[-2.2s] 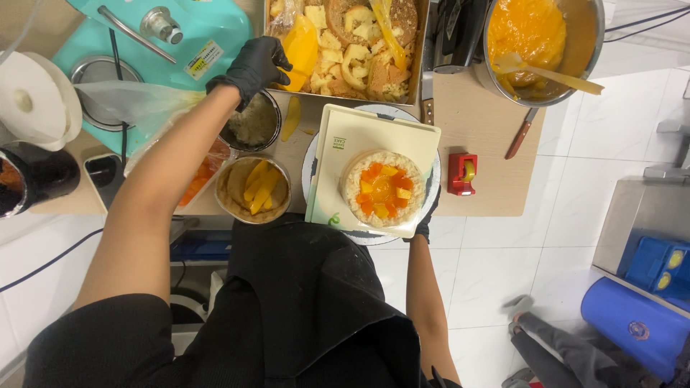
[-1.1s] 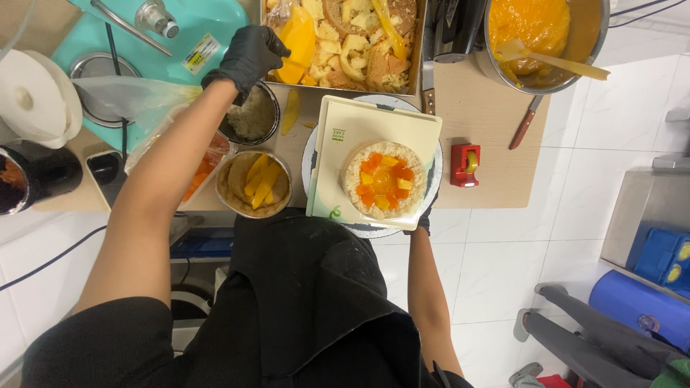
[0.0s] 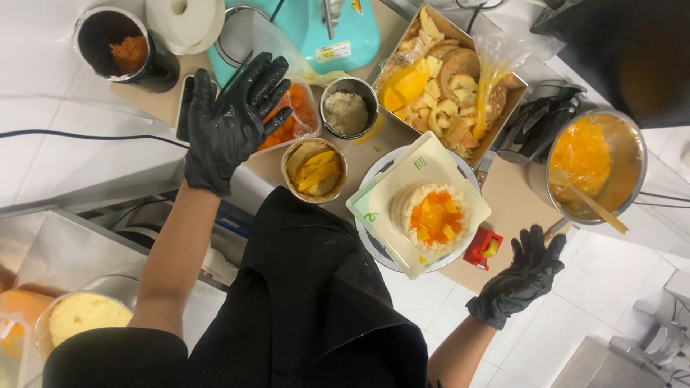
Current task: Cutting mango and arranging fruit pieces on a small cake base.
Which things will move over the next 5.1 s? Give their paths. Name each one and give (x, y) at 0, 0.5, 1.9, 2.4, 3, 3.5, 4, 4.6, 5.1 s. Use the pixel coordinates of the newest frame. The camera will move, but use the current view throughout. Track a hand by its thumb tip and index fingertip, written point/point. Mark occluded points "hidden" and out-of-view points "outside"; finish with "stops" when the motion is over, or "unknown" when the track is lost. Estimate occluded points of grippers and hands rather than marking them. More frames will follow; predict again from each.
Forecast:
white ribbon spool: (181, 13) (181, 13) (181, 13) outside outside (329, 52) (341, 57) (454, 163) (538, 159)
sheer white ribbon strip: hidden hidden hidden hidden hidden (340, 117) (372, 176) (318, 133) (313, 172)
fruit-topped cake on square board: (433, 216) (433, 216) (448, 140) (399, 197) stops
round cake turntable: (417, 208) (417, 208) (429, 147) (383, 190) stops
left hand: (197, 73)/(263, 58) (268, 115)/(273, 95) outside outside outside (308, 77)/(318, 62) (301, 89)/(321, 70) (382, 194)/(385, 154) (401, 246)/(419, 204)
right hand: (556, 265)/(561, 236) (348, 194)/(354, 165) (389, 170)/(382, 153) (366, 157)/(362, 144) (353, 149)/(345, 135) (335, 149)/(364, 104) (379, 210)/(384, 177) (475, 214)/(473, 204) unknown

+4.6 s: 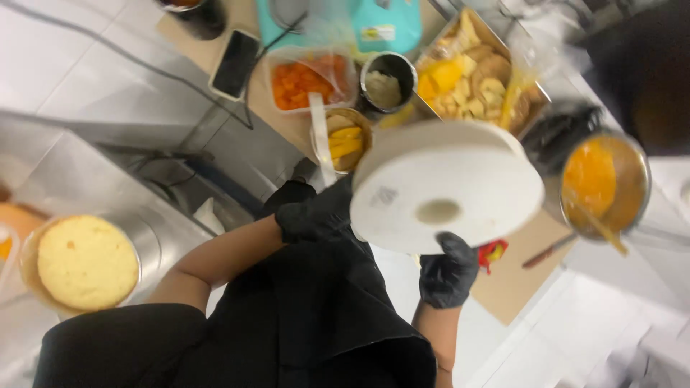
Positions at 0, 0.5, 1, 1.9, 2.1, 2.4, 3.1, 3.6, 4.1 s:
white ribbon spool: (444, 197) (529, 210) (657, 229) (465, 320) (416, 339) (389, 345) (374, 322) (453, 315) (454, 280)
sheer white ribbon strip: (321, 140) (309, 175) (454, 190) (419, 230) (415, 268) (402, 280) (373, 273) (402, 263) (418, 273)
left hand: (370, 212)/(381, 174) (380, 265)/(405, 228) (336, 215)/(348, 175) (325, 210)/(323, 205) (317, 250)/(315, 254) (372, 292)/(368, 299) (382, 274)/(376, 281) (389, 250)/(390, 255) (405, 247)/(402, 248)

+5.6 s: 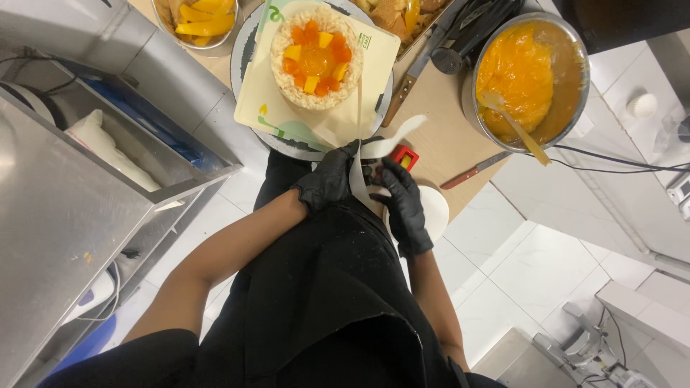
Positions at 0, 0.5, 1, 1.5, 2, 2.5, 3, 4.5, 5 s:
sheer white ribbon strip: (372, 151) (383, 152) (362, 188) (361, 193) (349, 159) (349, 164) (354, 146) (339, 155) (359, 177)
left hand: (357, 141)/(377, 143) (354, 139)/(369, 140) (356, 151)/(367, 156) (355, 143)/(358, 158) (344, 153)/(353, 163) (347, 162)/(352, 171) (328, 145)/(343, 155) (322, 150)/(329, 151) (350, 158)/(344, 149)
right hand: (383, 174)/(379, 164) (407, 162)/(407, 160) (358, 142)/(354, 126) (372, 133)/(357, 117) (366, 138)/(356, 141) (360, 149)/(349, 150) (390, 143)/(387, 133) (360, 157)/(370, 159) (376, 169)/(365, 166)

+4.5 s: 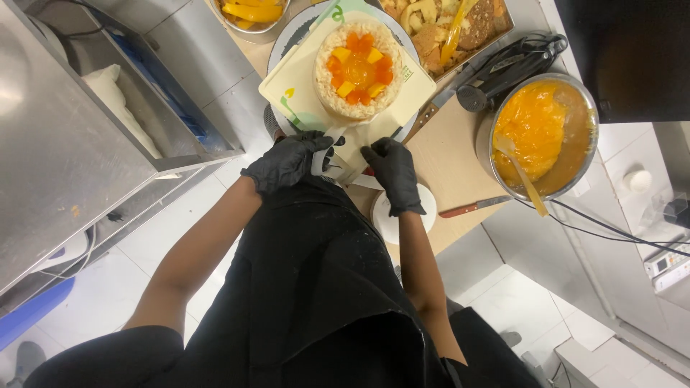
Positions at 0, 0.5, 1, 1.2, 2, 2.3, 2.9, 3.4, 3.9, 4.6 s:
sheer white ribbon strip: (343, 145) (360, 170) (386, 169) (384, 172) (384, 167) (386, 163) (367, 148) stops
left hand: (327, 138)/(334, 140) (355, 151)/(350, 140) (383, 142)/(377, 136) (376, 140)/(371, 133) (344, 162)/(347, 154) (362, 166)/(374, 156) (352, 156)/(364, 147) (354, 160)/(359, 142) (348, 153)/(357, 127) (363, 158)/(364, 128)
right hand: (364, 150)/(374, 153) (379, 163)/(367, 159) (406, 157)/(395, 154) (402, 160)/(386, 157) (430, 143)/(415, 138) (422, 144)/(415, 128) (381, 161)/(375, 151) (369, 159)/(360, 150) (366, 153)/(374, 136) (373, 146)/(376, 139)

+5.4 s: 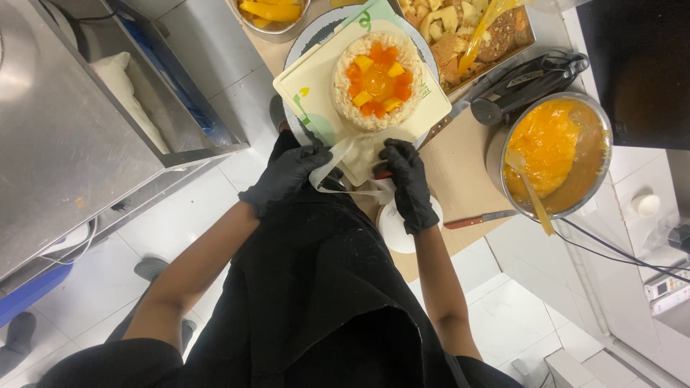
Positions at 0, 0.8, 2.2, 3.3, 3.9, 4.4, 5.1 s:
sheer white ribbon strip: (350, 151) (353, 143) (354, 176) (361, 152) (374, 146) (390, 151) (371, 155)
left hand: (327, 156)/(335, 154) (313, 131)/(310, 120) (323, 112)/(324, 90) (320, 171)/(322, 167) (329, 172)/(333, 162) (364, 161)/(373, 156) (358, 160)/(376, 150)
right hand: (392, 152)/(388, 144) (387, 162)/(373, 162) (416, 120)/(412, 111) (394, 192)/(386, 186) (428, 153)/(418, 144) (421, 145)/(418, 136) (373, 167)/(369, 160)

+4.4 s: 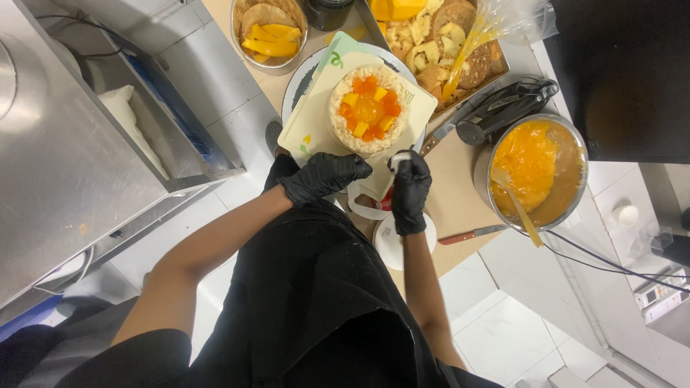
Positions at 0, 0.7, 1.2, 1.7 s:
sheer white ribbon strip: (383, 167) (365, 172) stops
right hand: (413, 161)/(409, 153) (367, 183)/(364, 176) (369, 178)/(372, 171) (375, 178)/(378, 166)

